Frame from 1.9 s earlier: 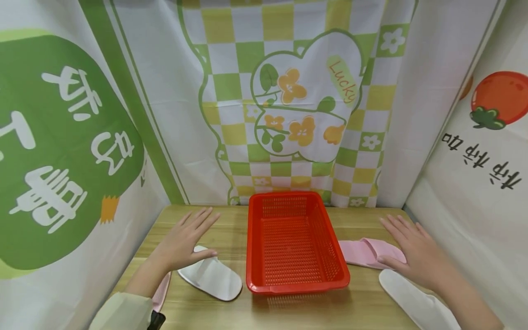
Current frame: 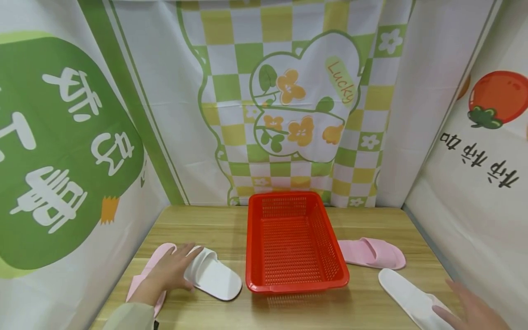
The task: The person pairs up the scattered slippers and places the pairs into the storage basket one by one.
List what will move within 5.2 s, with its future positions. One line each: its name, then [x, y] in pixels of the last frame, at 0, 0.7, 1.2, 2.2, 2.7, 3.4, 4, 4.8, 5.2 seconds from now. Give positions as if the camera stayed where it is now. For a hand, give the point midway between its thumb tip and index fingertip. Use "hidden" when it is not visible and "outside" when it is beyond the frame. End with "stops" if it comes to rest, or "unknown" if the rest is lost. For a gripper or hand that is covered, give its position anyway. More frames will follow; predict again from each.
white slipper: [210, 274] [210, 274] [210, 274] [211, 273] [211, 273] [212, 270] [212, 267] [211, 261] [209, 257]
white slipper: [417, 303] [417, 303] [417, 303] [416, 302] [417, 301] [417, 301] [418, 302] [419, 292] [419, 284]
left hand: [193, 266] [196, 266] [196, 266] [198, 265] [199, 264] [199, 261] [200, 260] [199, 254] [197, 251]
right hand: [429, 288] [417, 307] [415, 308] [409, 309] [410, 308] [411, 309] [412, 308] [418, 298] [416, 289]

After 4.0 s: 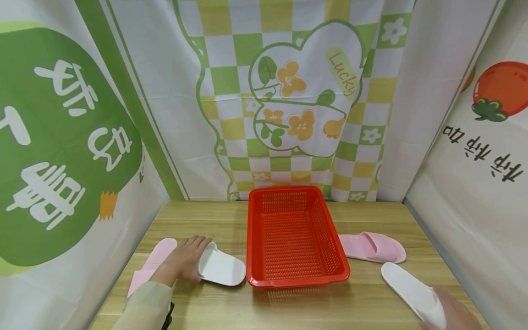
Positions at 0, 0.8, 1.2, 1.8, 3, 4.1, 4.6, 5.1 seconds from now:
white slipper: [212, 263] [211, 257] [209, 254] [205, 246] [215, 238] [232, 239] [244, 242] [251, 245]
white slipper: [419, 297] [420, 288] [420, 280] [417, 266] [400, 252] [371, 244] [359, 241] [344, 242]
left hand: [200, 256] [199, 250] [197, 247] [193, 241] [203, 233] [220, 233] [231, 234] [239, 237]
right hand: [412, 302] [418, 292] [417, 284] [419, 272] [401, 257] [373, 248] [362, 246] [346, 247]

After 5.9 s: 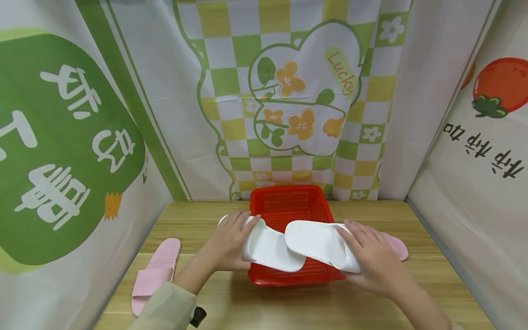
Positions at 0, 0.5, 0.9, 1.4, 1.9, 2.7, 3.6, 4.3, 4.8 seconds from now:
white slipper: [262, 245] [265, 244] [265, 245] [262, 247] [264, 249] [263, 250] [268, 252] [271, 253] [274, 253]
white slipper: [327, 244] [320, 247] [314, 250] [308, 252] [305, 253] stops
left hand: [250, 236] [255, 236] [259, 237] [261, 239] [264, 241] [264, 242] [268, 244] [271, 248] [274, 248]
right hand: [330, 248] [324, 251] [318, 252] [312, 254] [309, 255] [306, 258] [301, 255] [296, 256] [294, 254]

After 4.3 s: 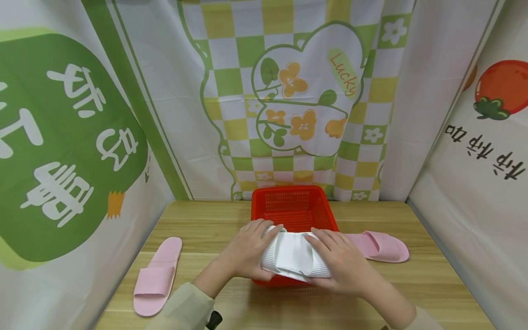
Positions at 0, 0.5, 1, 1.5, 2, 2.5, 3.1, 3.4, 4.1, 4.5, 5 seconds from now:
white slipper: [272, 252] [275, 252] [276, 252] [279, 252] [280, 251] stops
left hand: [272, 247] [276, 248] [277, 246] [279, 246] stops
right hand: [298, 255] [295, 254] [293, 252] [292, 251] [289, 252] [287, 251] [287, 252] [288, 254] [292, 257] stops

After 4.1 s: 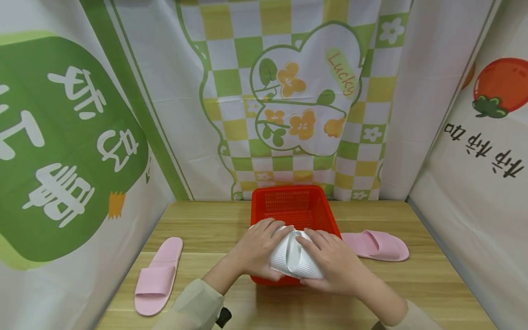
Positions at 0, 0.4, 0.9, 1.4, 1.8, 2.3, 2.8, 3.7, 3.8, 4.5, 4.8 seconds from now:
white slipper: [281, 251] [282, 249] [282, 248] [282, 245] [284, 239] [289, 229] [297, 223] [299, 214] [300, 212] [299, 203] [298, 200]
white slipper: [304, 258] [305, 258] [306, 257] [307, 255] [310, 252] [313, 246] [319, 239] [320, 232] [320, 230] [312, 221] [308, 217]
left hand: [281, 246] [282, 245] [282, 244] [281, 243] [275, 242] [265, 241] [257, 249] [252, 254] stops
right hand: [291, 256] [292, 254] [293, 253] [295, 251] [298, 248] [303, 241] [310, 236] [308, 227] [308, 225] [303, 217] [300, 213]

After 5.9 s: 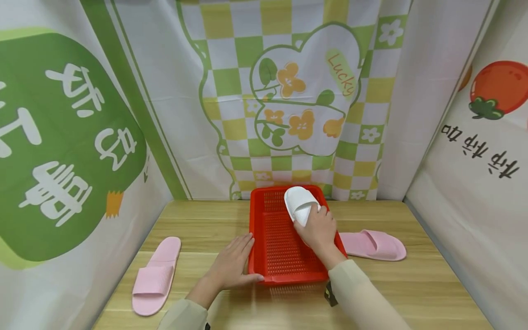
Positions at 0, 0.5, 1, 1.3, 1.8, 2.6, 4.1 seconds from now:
white slipper: [301, 202] [300, 205] [300, 211] [301, 214] [300, 218] stops
white slipper: [304, 215] [300, 219] [300, 224] [300, 226] [298, 229] [296, 233] [295, 236]
right hand: [297, 214] [295, 218] [295, 223] [295, 225] [294, 229] [292, 233] [290, 232]

